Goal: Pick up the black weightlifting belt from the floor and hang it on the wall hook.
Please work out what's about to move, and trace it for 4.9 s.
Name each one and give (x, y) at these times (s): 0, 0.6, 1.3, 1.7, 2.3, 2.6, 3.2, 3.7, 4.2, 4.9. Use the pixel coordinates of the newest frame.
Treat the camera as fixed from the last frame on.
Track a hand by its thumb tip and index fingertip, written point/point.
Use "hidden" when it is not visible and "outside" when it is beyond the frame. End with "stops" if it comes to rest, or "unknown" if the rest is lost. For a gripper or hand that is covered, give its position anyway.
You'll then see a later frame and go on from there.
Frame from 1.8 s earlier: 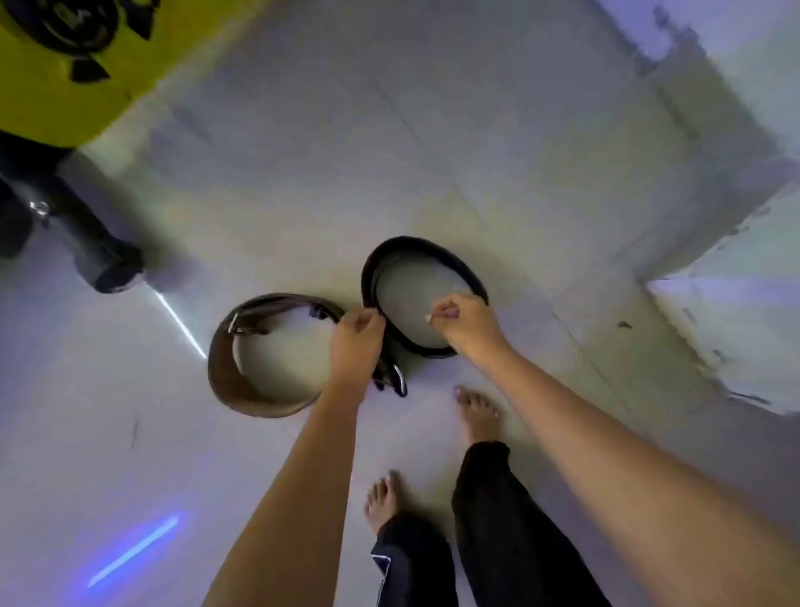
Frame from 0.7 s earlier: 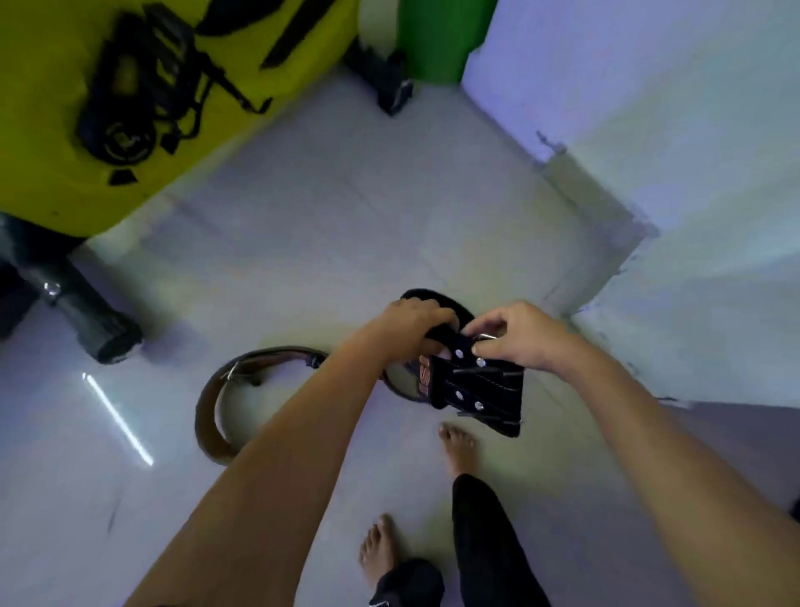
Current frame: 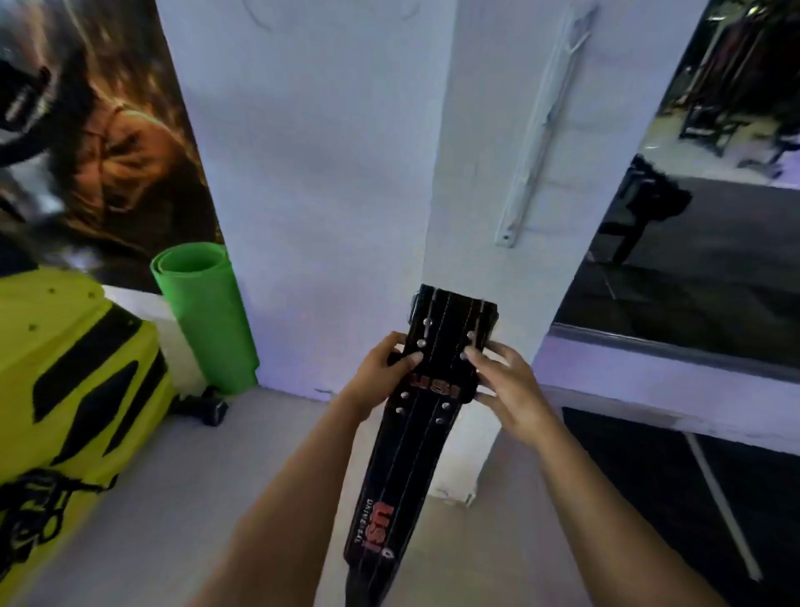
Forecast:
black USI weightlifting belt: (410, 444) (562, 300) (598, 200) (599, 196) (608, 184) (607, 192) (646, 154) (651, 129) (616, 155) (607, 163)
left hand: (418, 357)/(418, 355) (607, 122)/(602, 118) (661, 6)/(671, 22) (617, 157)/(621, 163) (599, 215)/(605, 206) (598, 233)/(599, 211) outside outside outside outside
right hand: (463, 351)/(473, 342) (638, 145)/(638, 152) outside outside outside outside (667, 179)/(645, 162) (660, 201)/(639, 189) (730, 60)/(733, 25) outside

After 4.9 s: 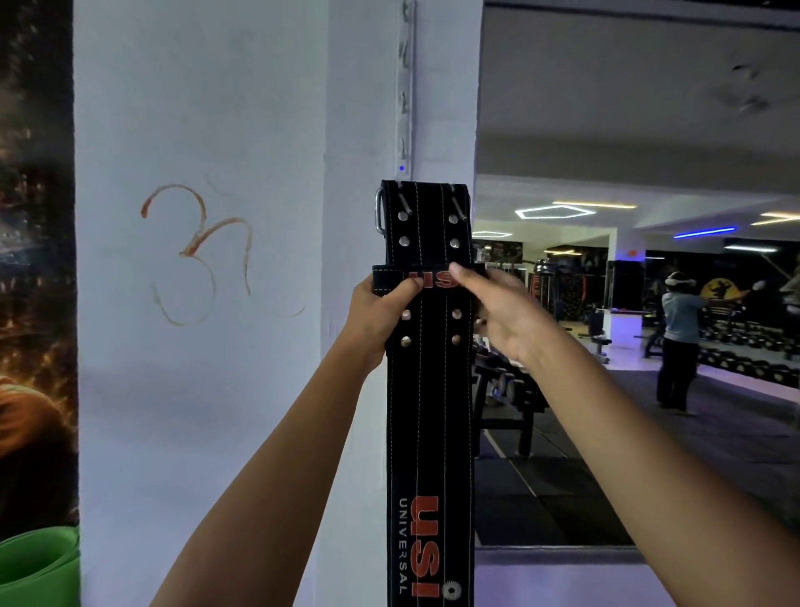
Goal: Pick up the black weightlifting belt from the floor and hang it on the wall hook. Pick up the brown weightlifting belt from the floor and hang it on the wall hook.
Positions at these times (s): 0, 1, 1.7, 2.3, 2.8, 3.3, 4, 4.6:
black USI weightlifting belt: (430, 432) (425, 426) (391, 360) (416, 306) (398, 319) (386, 343) (372, 359) (372, 359)
left hand: (422, 279)/(422, 276) (376, 215)/(390, 227) (366, 170)/(381, 177) (383, 148)/(394, 157) (371, 164)/(379, 178) (376, 223)/(385, 240) (316, 436)/(322, 434) unknown
right hand: (446, 264)/(449, 274) (447, 264)/(437, 261) (444, 173)/(430, 186) (443, 140)/(434, 160) (423, 163)/(417, 179) (428, 226)/(427, 249) (379, 436)/(376, 432) outside

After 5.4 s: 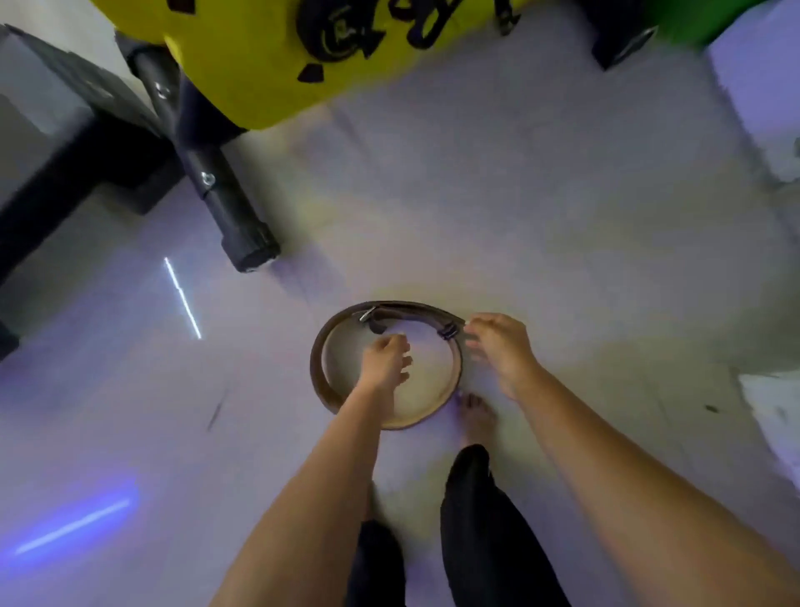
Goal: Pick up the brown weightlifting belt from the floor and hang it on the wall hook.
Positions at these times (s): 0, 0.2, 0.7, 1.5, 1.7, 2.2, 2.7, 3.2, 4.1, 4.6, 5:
left hand: (401, 337)/(407, 341) (418, 314)/(423, 326) (429, 320)/(432, 317) unknown
right hand: (467, 325)/(461, 320) (458, 313)/(454, 312) (471, 308)/(469, 307) unknown

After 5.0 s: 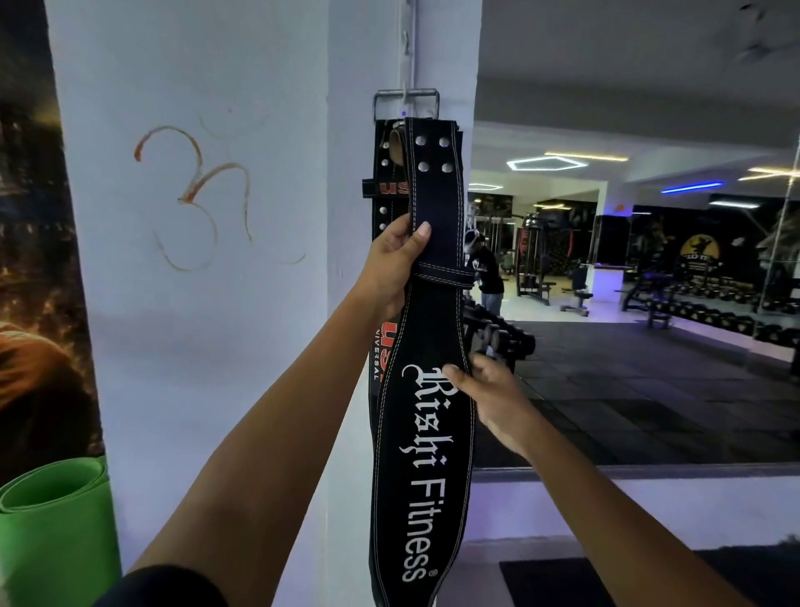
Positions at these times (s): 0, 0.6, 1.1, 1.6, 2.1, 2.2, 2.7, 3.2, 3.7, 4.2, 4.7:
brown-lined Rishi Fitness weightlifting belt: (428, 419) (420, 409) (421, 422) (405, 438) (412, 444) (419, 448) (385, 394) (382, 294) (406, 225) (406, 222) (395, 241)
left hand: (429, 228)/(442, 217) (419, 208)/(430, 195) (421, 237)/(432, 227) (422, 276)/(435, 263) (382, 179)/(391, 199) (382, 185)/(390, 200) (368, 148)/(374, 162) (374, 70)/(381, 87) (385, 30)/(390, 50) (383, 48)/(380, 61) (395, 101)/(386, 89)
right hand: (443, 372)/(441, 364) (423, 413)/(423, 385) (450, 278)/(448, 282) (428, 186)/(426, 200) (412, 227)/(419, 210) (412, 229)/(432, 210) (420, 147)/(404, 157) (415, 79)/(407, 89) (418, 34)/(420, 46) (424, 65)/(425, 53) (418, 95)/(425, 98)

